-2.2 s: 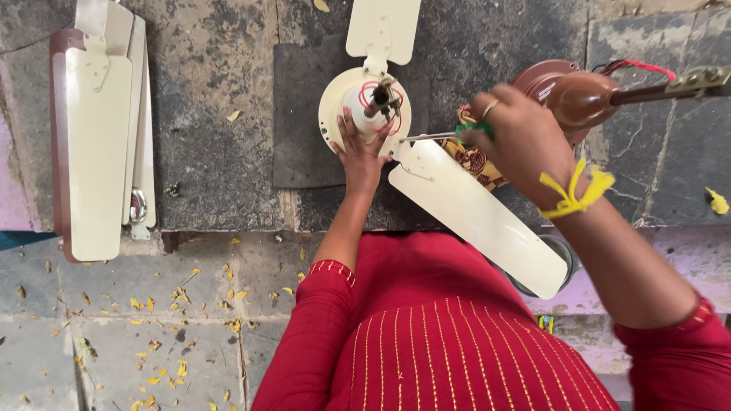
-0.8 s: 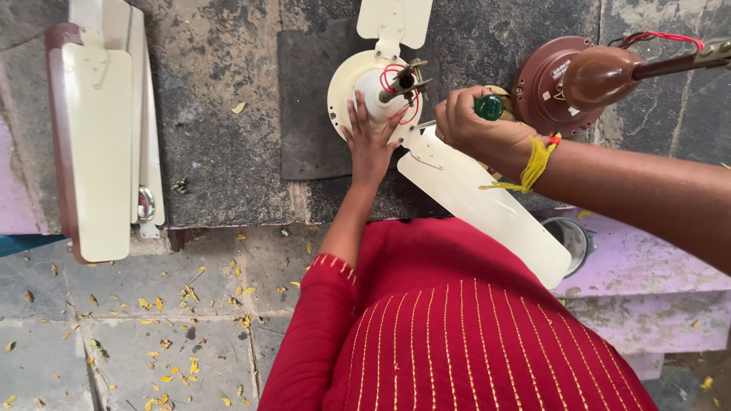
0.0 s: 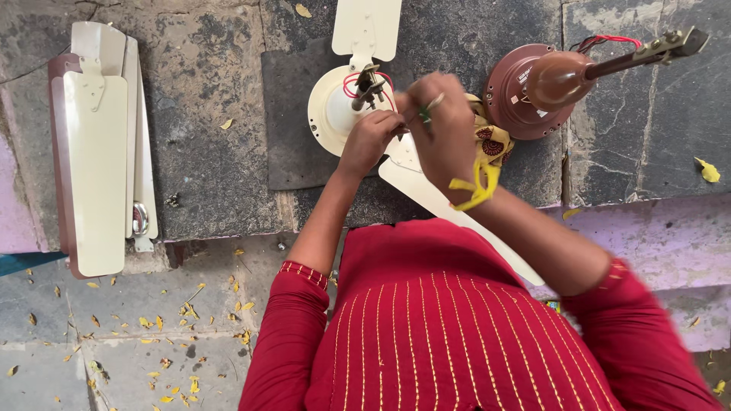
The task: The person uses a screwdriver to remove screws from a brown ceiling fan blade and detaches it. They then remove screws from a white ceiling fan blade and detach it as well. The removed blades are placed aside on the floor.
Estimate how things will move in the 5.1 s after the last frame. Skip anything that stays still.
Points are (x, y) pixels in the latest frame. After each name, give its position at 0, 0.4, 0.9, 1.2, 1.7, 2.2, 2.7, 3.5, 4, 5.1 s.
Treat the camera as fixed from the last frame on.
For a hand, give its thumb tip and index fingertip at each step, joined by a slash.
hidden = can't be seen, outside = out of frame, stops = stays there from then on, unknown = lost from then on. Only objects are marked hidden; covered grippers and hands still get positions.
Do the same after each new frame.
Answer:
green-handled screwdriver: (424, 115) (412, 116) (400, 117) (419, 107) (417, 113) (416, 110) (410, 117) (414, 122) (414, 124) (420, 124)
right hand: (395, 100)/(413, 105) (421, 86)/(422, 118) (384, 90)/(394, 76) (392, 109)/(403, 100) (400, 109)/(426, 98) (430, 124)/(407, 109) (421, 122)/(409, 97) (410, 136)/(411, 112) (420, 126)/(414, 109) (416, 139)/(416, 109)

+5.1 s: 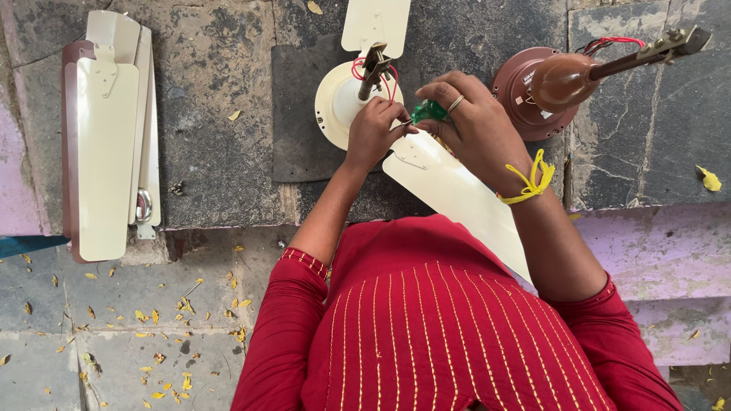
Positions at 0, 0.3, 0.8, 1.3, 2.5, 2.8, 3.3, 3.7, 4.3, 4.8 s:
green-handled screwdriver: (425, 112) (432, 112) (451, 105) (458, 106) (444, 136) (447, 130) (451, 130) (379, 180) (231, 188) (212, 157)
small metal screw: hidden hidden hidden hidden hidden hidden (378, 157) (314, 188) (207, 190) (179, 132)
left hand: (416, 131)/(403, 120) (402, 126)/(396, 115) (382, 157)/(376, 153) (389, 133)/(389, 127) (388, 134)/(390, 126) (391, 132)/(387, 129) (380, 159)/(382, 151) (324, 185)/(320, 182) (223, 183)/(222, 183) (193, 135)/(191, 131)
right hand: (421, 126)/(421, 96) (437, 117)/(434, 93) (451, 111)/(450, 93) (459, 113)/(464, 92) (432, 142)/(442, 123) (440, 137)/(448, 119) (451, 134)/(453, 115) (396, 191)/(393, 178) (250, 195)/(231, 186) (225, 160)/(213, 139)

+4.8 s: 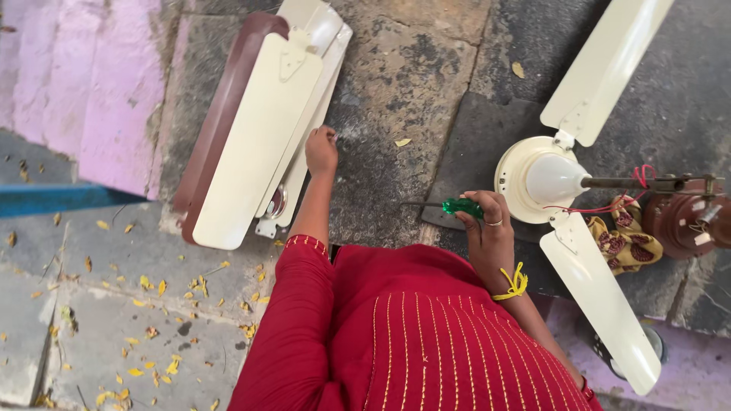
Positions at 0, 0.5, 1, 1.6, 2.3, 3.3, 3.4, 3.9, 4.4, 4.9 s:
green-handled screwdriver: (453, 207) (445, 203) (471, 240) (683, 304) (698, 287) (693, 290) stops
left hand: (332, 137)/(332, 133) (333, 147)/(327, 133) (408, 212)/(420, 198) (532, 233)/(536, 226) (538, 216)/(538, 214) stops
right hand: (461, 212)/(473, 194) (448, 211)/(460, 193) (475, 264)/(484, 258) outside outside outside/(730, 326) outside/(728, 328) outside/(725, 327) outside/(730, 326) outside/(726, 323)

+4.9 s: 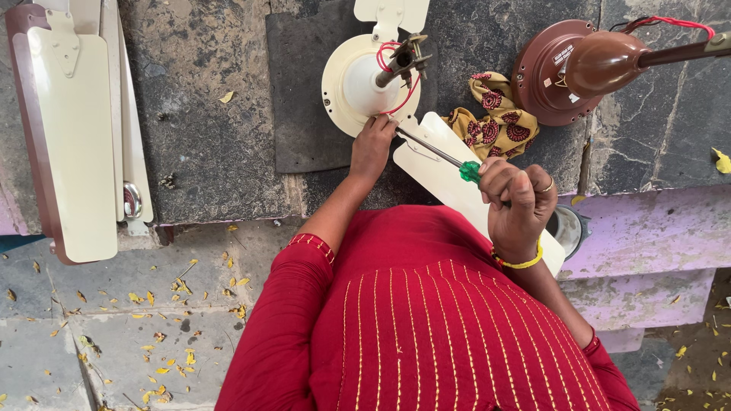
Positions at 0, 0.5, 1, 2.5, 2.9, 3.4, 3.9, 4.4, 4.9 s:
green-handled screwdriver: (469, 171) (449, 171) (454, 154) (446, 142) (442, 138) stops
left hand: (392, 134)/(395, 124) (390, 136)/(395, 126) (394, 142)/(396, 130) (424, 141)/(423, 132) (418, 139)/(423, 128) (420, 138)/(429, 124) (421, 135)/(427, 122) (417, 134)/(415, 123) (415, 134)/(412, 122)
right hand: (523, 176)/(516, 198) (486, 183)/(477, 198) (475, 168)/(490, 174) (454, 166)/(436, 152) (476, 155)/(451, 140) (449, 152)/(454, 126) (466, 157)/(453, 134) (467, 154)/(457, 122) (454, 162)/(449, 128)

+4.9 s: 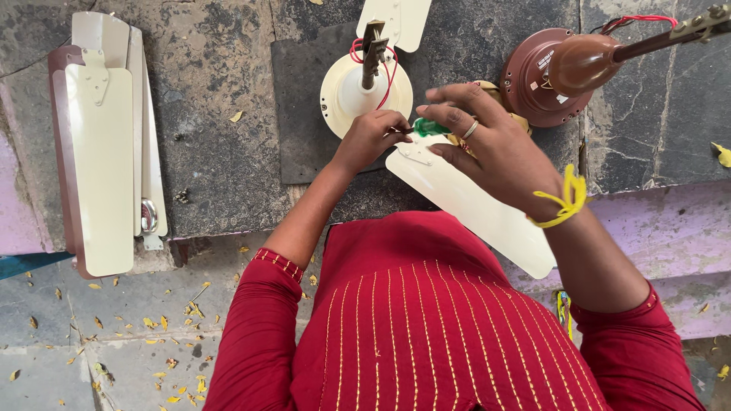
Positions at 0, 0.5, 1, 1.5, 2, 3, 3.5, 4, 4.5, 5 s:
green-handled screwdriver: (427, 127) (431, 134) (433, 139) (450, 147) (468, 180) (339, 187) (237, 169) (217, 147) (216, 145) (281, 196)
small metal screw: hidden hidden hidden (384, 134) (354, 139) (301, 148) (226, 152) (183, 143) (188, 146) hidden
left hand: (408, 141)/(405, 130) (408, 147)/(406, 134) (412, 147)/(404, 136) (393, 141)/(395, 129) (384, 142)/(385, 136) (300, 145)/(305, 138) (223, 149)/(226, 145) (181, 142)/(180, 139) (185, 147)/(184, 140) (254, 155)/(247, 150)
right hand: (436, 150)/(427, 119) (434, 150)/(423, 116) (447, 153)/(433, 130) (465, 164)/(456, 148) (479, 198)/(481, 189) (372, 198)/(348, 196) (271, 180)/(239, 178) (241, 166)/(215, 156) (237, 167)/(213, 156) (281, 211)/(266, 188)

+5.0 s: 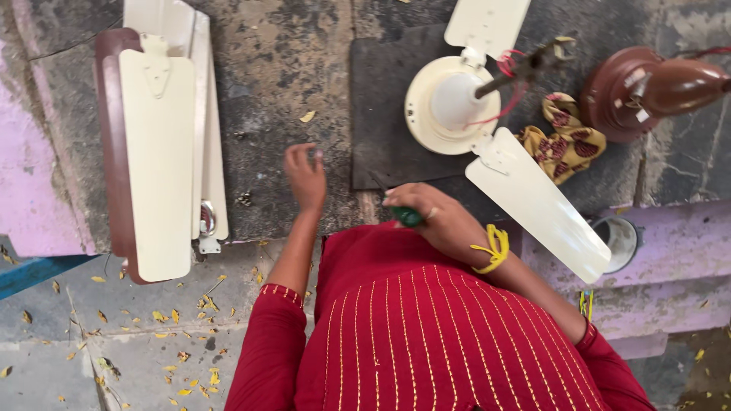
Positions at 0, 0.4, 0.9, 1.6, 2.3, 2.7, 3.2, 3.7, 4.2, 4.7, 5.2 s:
green-handled screwdriver: (403, 212) (550, 221) (619, 242) (443, 250) (404, 224) (476, 244) (584, 230) (602, 178) (589, 167) (527, 144) (468, 161)
cream fan blade: (538, 205) (538, 205) (540, 206) (194, 127) (151, 144) stops
cream ceiling fan motor with downrod: (453, 104) (453, 104) (453, 104) (453, 104) (453, 104) (453, 104) (469, 107) (468, 108) (463, 111) (451, 97) (451, 97)
left hand: (319, 154)/(312, 149) (447, 178)/(440, 165) (438, 169)/(441, 165) (174, 241)/(179, 231) (196, 223)/(186, 237) (302, 162)/(290, 157) (527, 37)/(535, 5) (491, 118)/(482, 93) (499, 166)/(508, 149) (417, 161)/(414, 158) (308, 131)/(301, 119)
right hand: (399, 227)/(393, 205) (542, 236)/(565, 213) (615, 253)/(643, 231) (434, 268)/(418, 231) (397, 240)/(392, 208) (461, 256)/(460, 229) (571, 241)/(574, 213) (588, 192)/(591, 164) (571, 171)/(578, 152) (492, 136)/(513, 121) (439, 157)/(452, 144)

